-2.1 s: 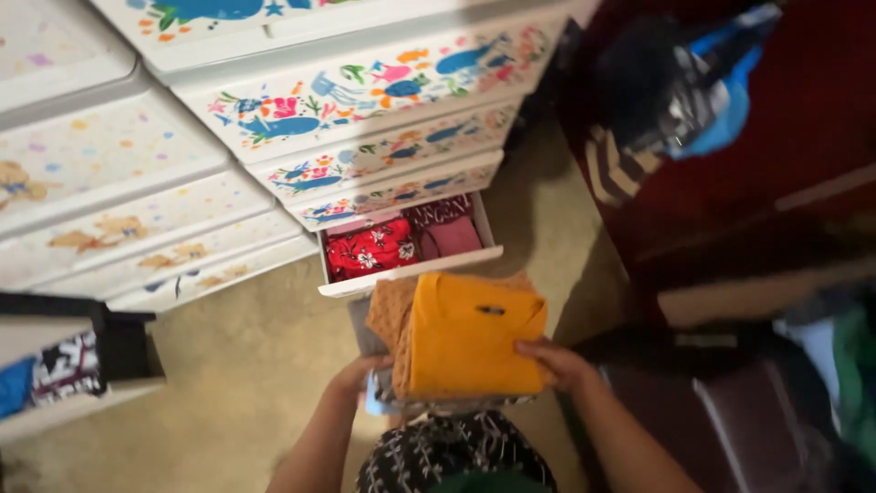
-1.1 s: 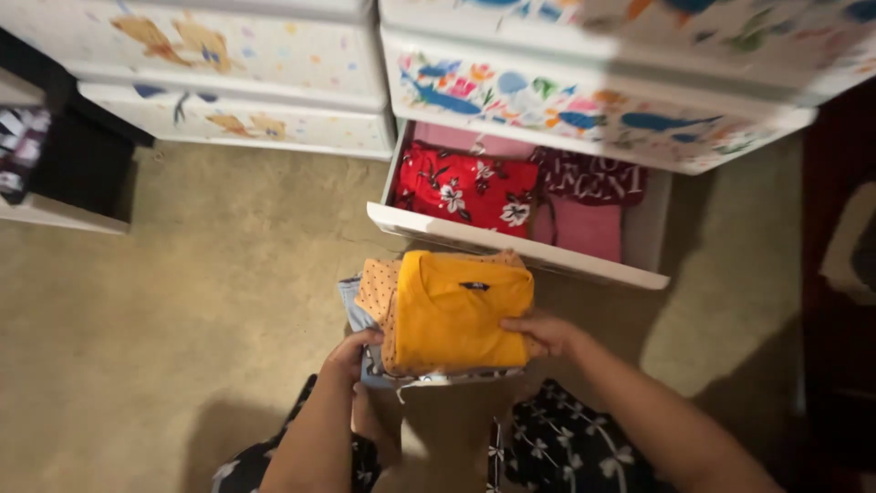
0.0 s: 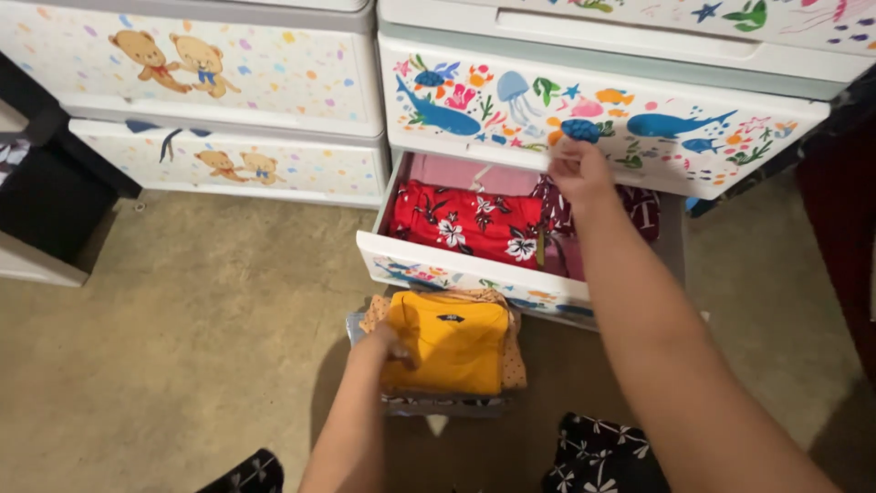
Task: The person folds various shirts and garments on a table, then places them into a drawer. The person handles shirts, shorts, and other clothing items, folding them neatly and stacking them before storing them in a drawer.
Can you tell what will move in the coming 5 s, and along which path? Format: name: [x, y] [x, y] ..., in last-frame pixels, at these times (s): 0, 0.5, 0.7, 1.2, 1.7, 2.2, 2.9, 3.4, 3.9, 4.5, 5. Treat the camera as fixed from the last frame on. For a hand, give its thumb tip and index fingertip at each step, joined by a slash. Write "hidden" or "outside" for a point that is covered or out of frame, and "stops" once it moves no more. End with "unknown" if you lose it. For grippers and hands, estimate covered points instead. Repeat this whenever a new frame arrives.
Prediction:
yellow folded shirt: [448, 344] [453, 341] [458, 344] [487, 327] [742, 91] [525, 74] [526, 92] [517, 88] [517, 88] [517, 88] hidden
sea-print drawer of shirts: [582, 123] [602, 147] [610, 180] [674, 177] [674, 177] [674, 177] [674, 177] [674, 177] [674, 177] [674, 177] [631, 110]
left hand: [398, 369]/[402, 348] [402, 368]/[407, 351] [407, 368]/[412, 353] [464, 320]/[470, 306] [642, 19]/[647, 20] [450, 74]/[435, 17] [528, 133]/[510, 91] [544, 153]/[537, 140] [503, 388]/[514, 327] [534, 264]/[520, 264] [561, 130]/[529, 102]
right hand: [569, 144]/[570, 141] [578, 199]/[579, 191] [583, 239]/[584, 229] [557, 274]/[550, 262] [669, 197]/[571, 253] [568, 78]/[567, 70] [541, 149]/[537, 59] [562, 129]/[566, 105] [514, 242]/[509, 220] [595, 233]/[604, 230] [659, 130]/[682, 137]

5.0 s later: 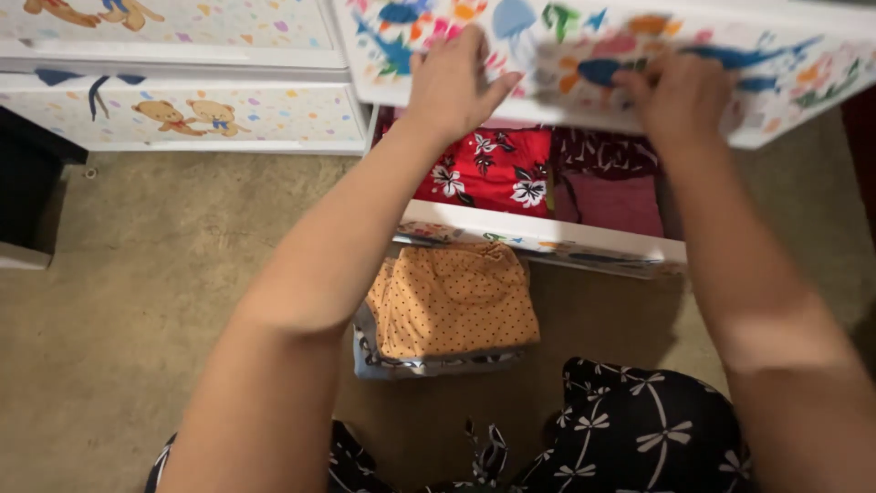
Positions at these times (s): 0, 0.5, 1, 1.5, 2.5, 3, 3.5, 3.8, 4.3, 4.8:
orange polka-dot shorts bundle: [452, 303] [452, 303] [434, 280] [440, 283] [577, 317] [737, 163] [653, 182] [634, 201] [651, 192] [613, 193]
sea-print drawer of shirts: [582, 58] [598, 27] stops
left hand: [516, 84]/[481, 53] [520, 282]/[508, 256] [476, 294]/[470, 294] [479, 303]/[490, 272] [555, 306]/[555, 286] [472, 202]/[505, 215] [558, 176]/[532, 116] [529, 214]/[522, 198] [564, 217]/[592, 153] [560, 206]/[553, 173]
right hand: [620, 80]/[644, 87] [580, 132]/[586, 119] [542, 170]/[542, 157] [528, 219]/[527, 203] [626, 329]/[594, 251] [783, 127]/[735, 78] [676, 195]/[669, 189] [646, 218]/[681, 171] [626, 247]/[643, 179] [600, 246]/[647, 181]

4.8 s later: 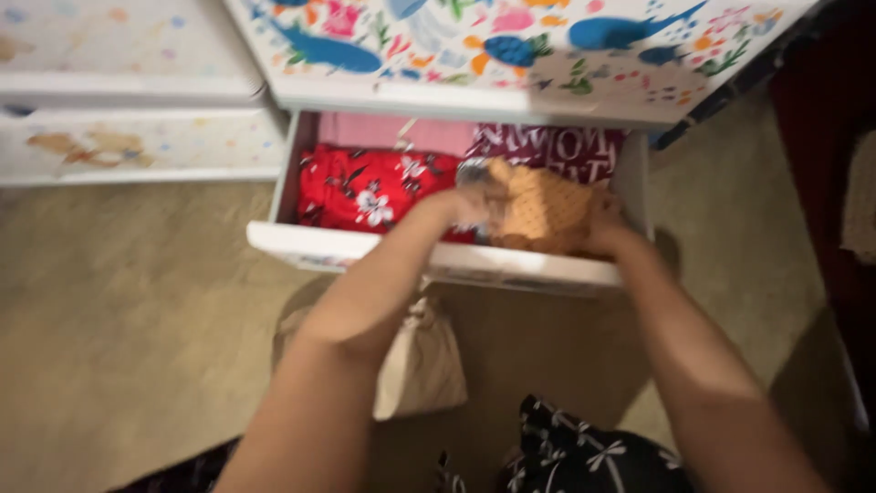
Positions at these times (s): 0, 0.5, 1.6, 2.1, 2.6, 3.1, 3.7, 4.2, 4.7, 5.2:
orange polka-dot shorts bundle: [541, 208] [518, 180] stops
beige and light blue shorts bundle: [404, 356] [392, 334] [392, 287] [498, 244] [548, 153] [560, 183] [544, 142] [547, 113] [532, 138] [504, 131]
left hand: [511, 214]/[505, 179] [437, 383]/[453, 327] [420, 280]/[427, 253] [511, 268]/[551, 202] [423, 193]/[459, 169] [486, 173]/[473, 115] [484, 139]/[468, 115] [497, 129]/[482, 111] [469, 143]/[457, 125] [437, 132]/[432, 105]
right hand: [562, 248]/[605, 182] [515, 189]/[520, 149] [502, 207]/[515, 216] [595, 153]/[570, 129] [758, 13]/outside [622, 207]/[622, 160] [591, 157]/[595, 151] [540, 147]/[543, 134] [490, 143]/[502, 127] [493, 187]/[503, 145]

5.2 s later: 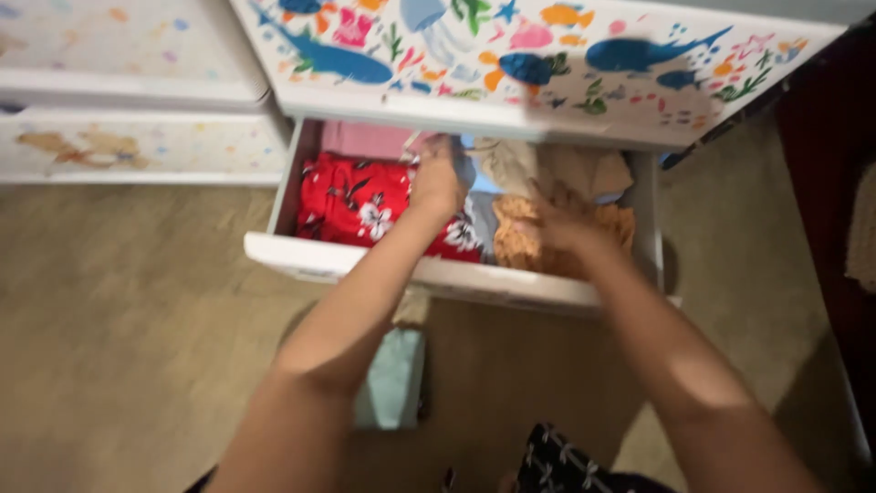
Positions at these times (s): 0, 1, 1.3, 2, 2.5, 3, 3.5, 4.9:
mint green folded shirt: [390, 379] [395, 303] [461, 275] [514, 271] [478, 208] [487, 240] [339, 192] [403, 226]
dark green dotted Guess top: [423, 394] [423, 394] [423, 394] [413, 359] [471, 344] [403, 309] [406, 259] [287, 227]
sea-print drawer of shirts: [520, 52] [520, 52] [520, 52] [520, 52] [520, 52] [520, 52] [520, 52] [557, 77]
sea-print drawer of shorts: [463, 240] [463, 240] [463, 240] [463, 240] [463, 240] [463, 240] [509, 255] [566, 170]
left hand: [459, 161]/[455, 131] [425, 285]/[423, 264] [510, 324]/[496, 262] [400, 353]/[390, 348] [415, 239]/[456, 233] [372, 243]/[430, 226] [278, 246]/[289, 192] [333, 259]/[346, 196]
right hand: [517, 224]/[530, 177] [506, 238]/[504, 273] [489, 260]/[453, 268] [542, 260]/[529, 237] [584, 201]/[558, 169] [551, 231]/[543, 207] [494, 295]/[507, 297] [533, 118]/[533, 116]

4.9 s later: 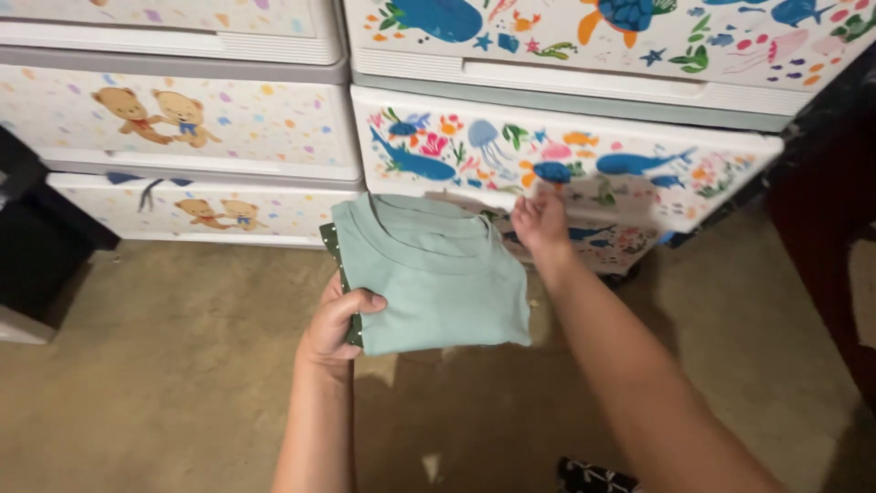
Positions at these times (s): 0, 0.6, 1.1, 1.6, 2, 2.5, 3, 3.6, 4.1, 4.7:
mint green folded shirt: [431, 277] [575, 283] [679, 161] [662, 150] [635, 161] [630, 156] [656, 129] hidden hidden hidden
dark green dotted Guess top: [342, 274] [457, 240] [560, 139] [586, 123] [578, 169] [588, 149] [605, 112] hidden hidden hidden
sea-print drawer of shirts: [554, 162] [585, 255] [565, 223] [565, 223] [565, 223] [565, 223] [565, 223] [564, 180] [555, 182] [502, 237]
left hand: [374, 303]/[385, 253] [481, 297]/[500, 217] [598, 161]/[610, 119] [603, 150]/[587, 142] [585, 141]/[573, 134] [589, 154]/[579, 159] [570, 222]/[575, 151] [523, 144]/[516, 80] [516, 157]/[497, 98] [498, 261]/[457, 225]
right hand: [537, 195]/[537, 193] [576, 299]/[545, 295] [748, 174]/[737, 151] [709, 157]/[710, 166] [682, 158]/[691, 160] [672, 140]/[680, 124] [694, 192]/[702, 172] [664, 134]/[730, 96] [646, 130]/[717, 93] [644, 215]/[645, 208]

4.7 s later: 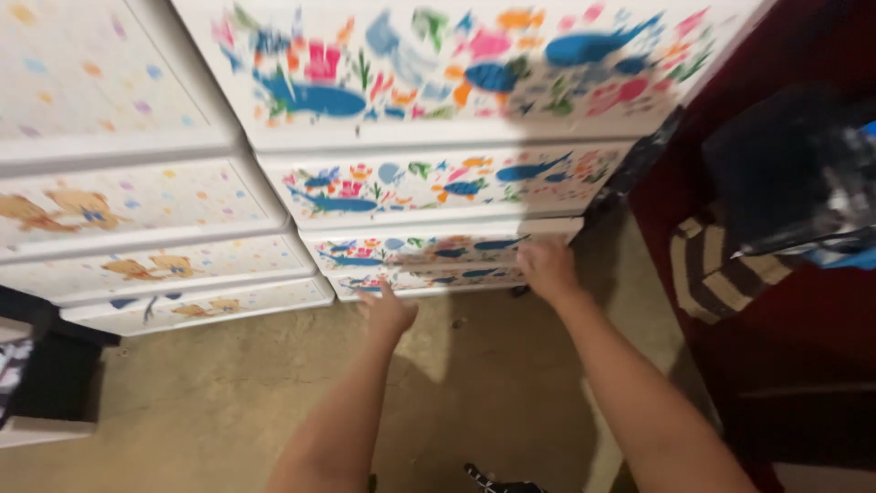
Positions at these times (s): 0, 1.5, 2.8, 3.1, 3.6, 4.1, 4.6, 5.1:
left hand: [417, 306]/[380, 279] [622, 478]/[601, 430] outside unknown
right hand: [519, 257]/[521, 249] outside unknown

